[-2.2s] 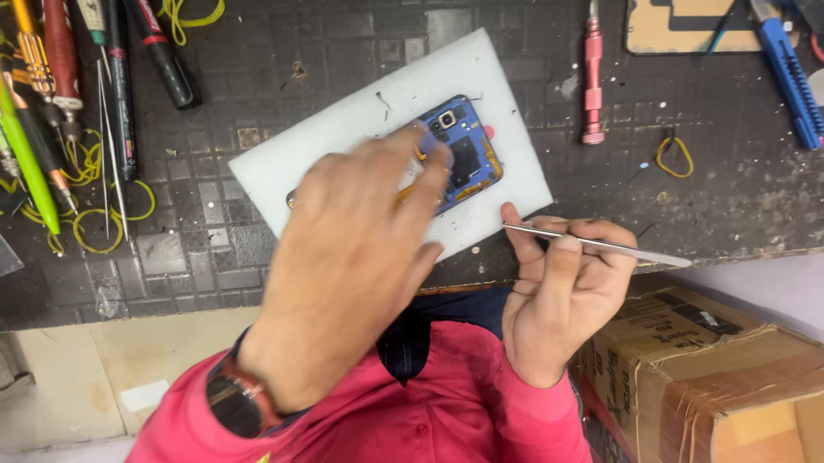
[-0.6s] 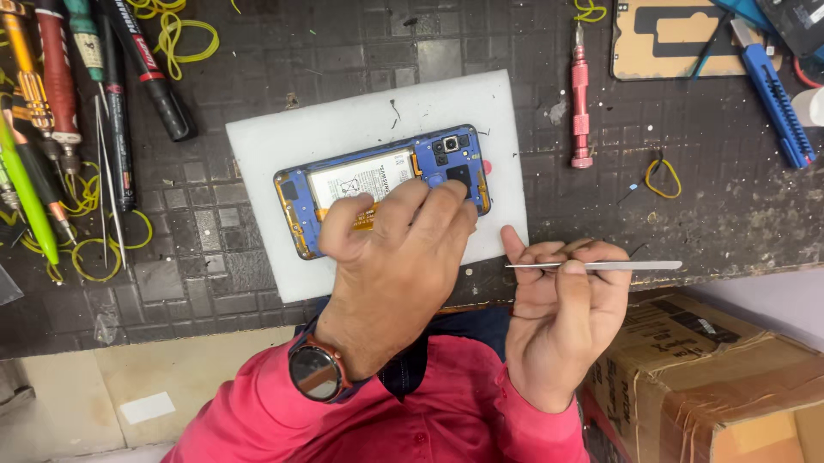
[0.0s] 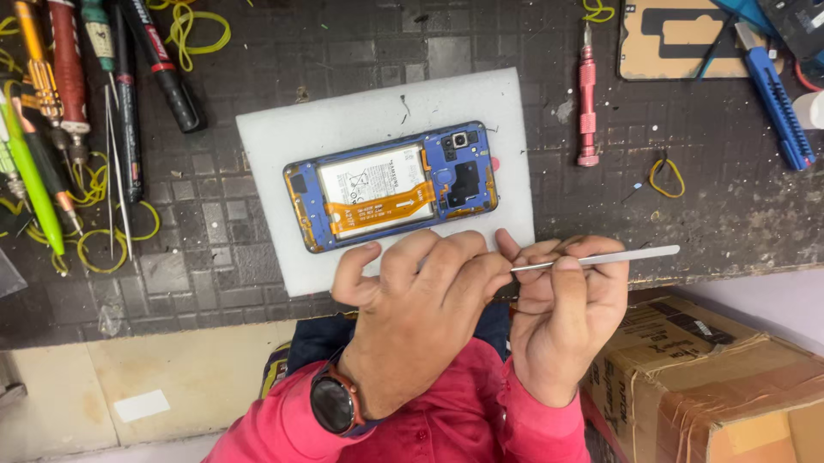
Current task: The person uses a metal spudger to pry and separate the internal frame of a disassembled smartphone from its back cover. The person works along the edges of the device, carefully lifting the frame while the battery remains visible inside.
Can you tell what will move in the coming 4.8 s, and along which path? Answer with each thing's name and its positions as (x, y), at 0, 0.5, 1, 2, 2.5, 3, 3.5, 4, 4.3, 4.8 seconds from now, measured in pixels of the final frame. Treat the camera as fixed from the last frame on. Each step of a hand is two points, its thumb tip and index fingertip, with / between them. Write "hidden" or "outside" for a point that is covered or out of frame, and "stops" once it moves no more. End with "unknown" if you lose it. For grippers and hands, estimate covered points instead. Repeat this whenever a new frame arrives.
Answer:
blue opened smartphone: (390, 186) (390, 186) (390, 186) (390, 186) (390, 186) (390, 186) (390, 186) (390, 186) (402, 197) (454, 205)
white foam pad: (386, 181) (386, 181) (386, 181) (386, 181) (386, 181) (386, 181) (386, 181) (386, 181) (398, 190) (444, 196)
thin metal spudger: (596, 258) (600, 253) (595, 260) (507, 268) outside outside outside (530, 308) (523, 265) (574, 263)
left hand: (497, 273)/(486, 271) (416, 322)/(410, 311) (269, 273)/(192, 259) (351, 271)/(293, 170) (352, 265)/(285, 165) (351, 262)/(285, 167) (353, 262)/(285, 164) (352, 263)/(295, 163) (349, 264)/(305, 167) (400, 278)/(367, 183)
right hand: (565, 256)/(575, 247) (578, 251)/(586, 240) (594, 254)/(577, 246) (484, 257)/(496, 256) (285, 429)/(213, 454) (253, 416)/(197, 423) (261, 419)/(220, 419) (520, 321)/(510, 288) (519, 261)/(524, 255) (591, 259)/(580, 257)

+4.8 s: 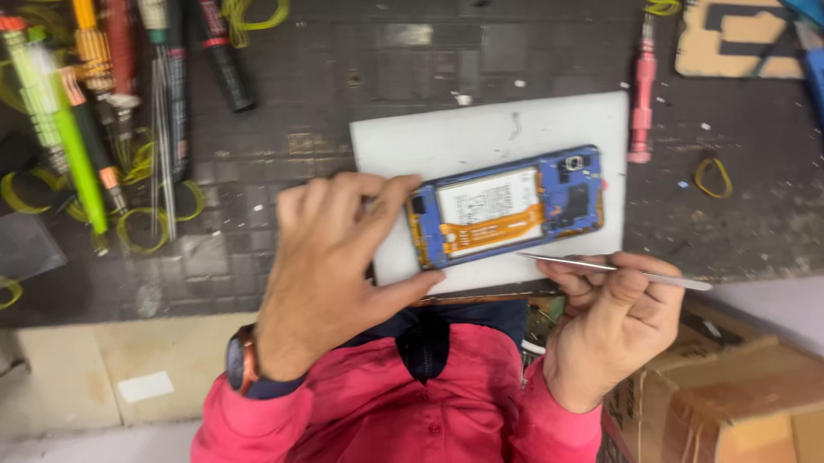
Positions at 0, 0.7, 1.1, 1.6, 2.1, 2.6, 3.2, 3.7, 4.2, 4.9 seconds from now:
thin metal spudger: (615, 270) (625, 282) (622, 290) (634, 286) (566, 282) (554, 274) (578, 277) (569, 286) (546, 283) (564, 286)
right hand: (637, 268)/(619, 263) (631, 272)/(627, 272) (613, 270)/(614, 272) (628, 278)/(630, 279) (575, 266)/(578, 266) (553, 262)/(549, 266) (573, 265)/(572, 264) (573, 274)/(569, 271) (533, 274)/(539, 269) (569, 275)/(568, 272)

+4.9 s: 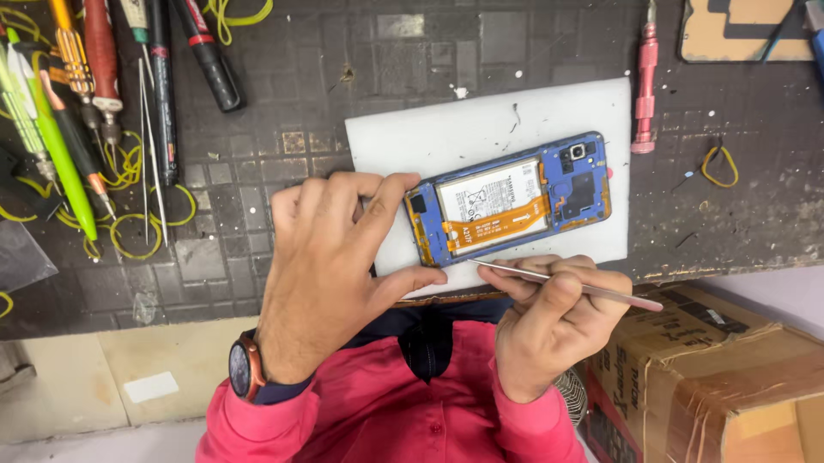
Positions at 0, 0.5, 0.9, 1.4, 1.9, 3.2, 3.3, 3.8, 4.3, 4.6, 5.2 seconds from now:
thin metal spudger: (566, 283) (549, 276) (514, 276) (474, 277) (437, 278) (593, 294) (573, 284) (570, 281) (563, 281) stops
right hand: (572, 273)/(571, 268) (560, 269)/(549, 264) (473, 292)/(482, 271) (470, 283)/(459, 260) (469, 269)/(464, 244) (584, 294)/(567, 278) (563, 284)/(557, 268) (552, 273)/(556, 261) (542, 271)/(546, 265) (551, 268)/(553, 261) (544, 267)/(549, 260)

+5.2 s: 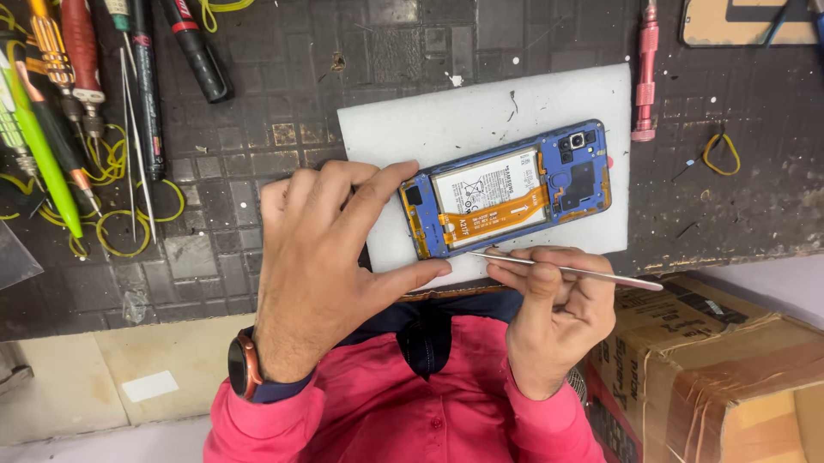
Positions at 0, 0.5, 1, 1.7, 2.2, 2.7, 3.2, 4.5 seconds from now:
thin metal spudger: (566, 270) (561, 265) (565, 267) (568, 266) (580, 268) (456, 295) (433, 295) (646, 289)
right hand: (546, 261)/(551, 253) (548, 260)/(546, 251) (542, 257)/(547, 250) (541, 256)/(546, 249) (571, 259)/(562, 251) (474, 275)/(480, 261) (471, 276)/(467, 248) (637, 288)/(625, 282)

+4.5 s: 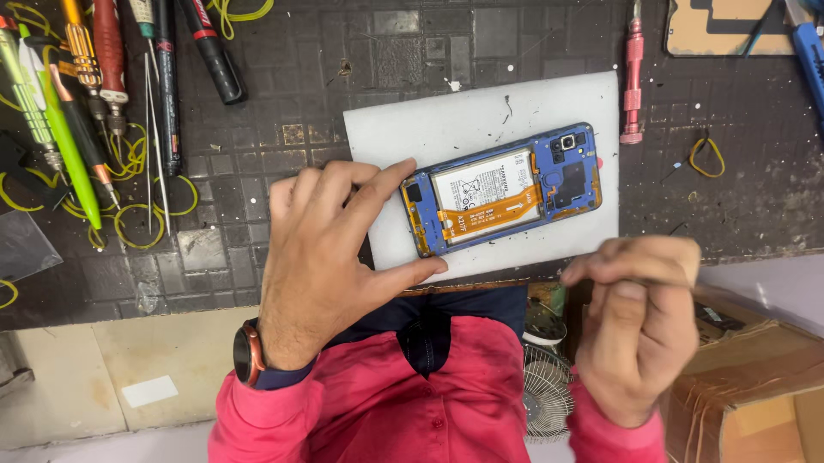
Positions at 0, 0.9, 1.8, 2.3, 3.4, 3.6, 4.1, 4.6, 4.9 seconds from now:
thin metal spudger: (631, 279) (570, 268) (569, 265) (584, 279) (628, 246) (659, 269) (605, 268) (583, 271) (541, 290)
left hand: (435, 271)/(405, 168) (439, 265)/(406, 163) (439, 265)/(403, 163) (437, 266)/(403, 164) (436, 269)/(403, 165) (438, 273)/(404, 163) (428, 267)/(410, 163) (432, 267)/(411, 163) (415, 270)/(407, 161)
right hand: (622, 278)/(611, 273) (538, 256)/(544, 248) (530, 253)/(537, 248) (544, 267)/(538, 260) (606, 237)/(599, 238) (644, 276)/(614, 266) (569, 253)/(580, 256) (550, 257)/(564, 257) (502, 266)/(518, 266)

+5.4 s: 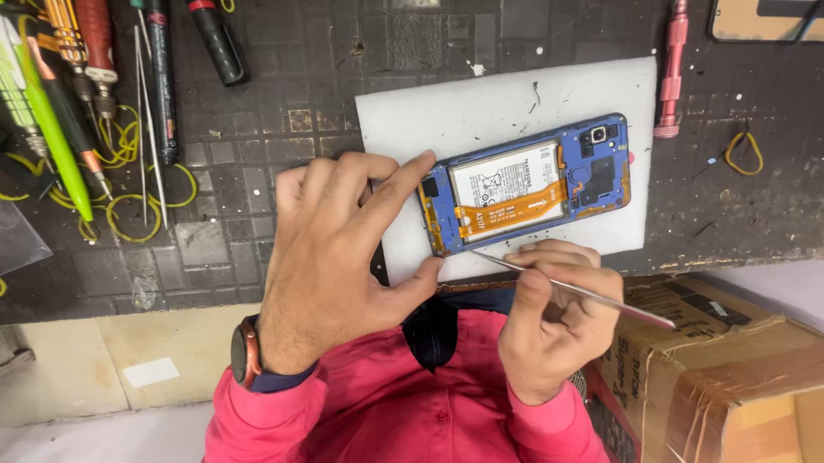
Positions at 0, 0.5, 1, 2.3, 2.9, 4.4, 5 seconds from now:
thin metal spudger: (572, 288) (562, 291) (565, 300) (557, 295) (578, 311) (571, 295) (570, 292)
left hand: (431, 265)/(425, 158) (433, 263)/(423, 153) (433, 266)/(426, 156) (433, 266)/(427, 157) (457, 256)/(430, 156) (464, 247)/(428, 146) (446, 248)/(431, 148)
right hand: (526, 268)/(548, 265) (515, 267)/(540, 266) (525, 272)/(547, 272) (509, 271)/(531, 270) (544, 294)/(556, 287) (524, 273)/(549, 271) (525, 270)/(549, 265)

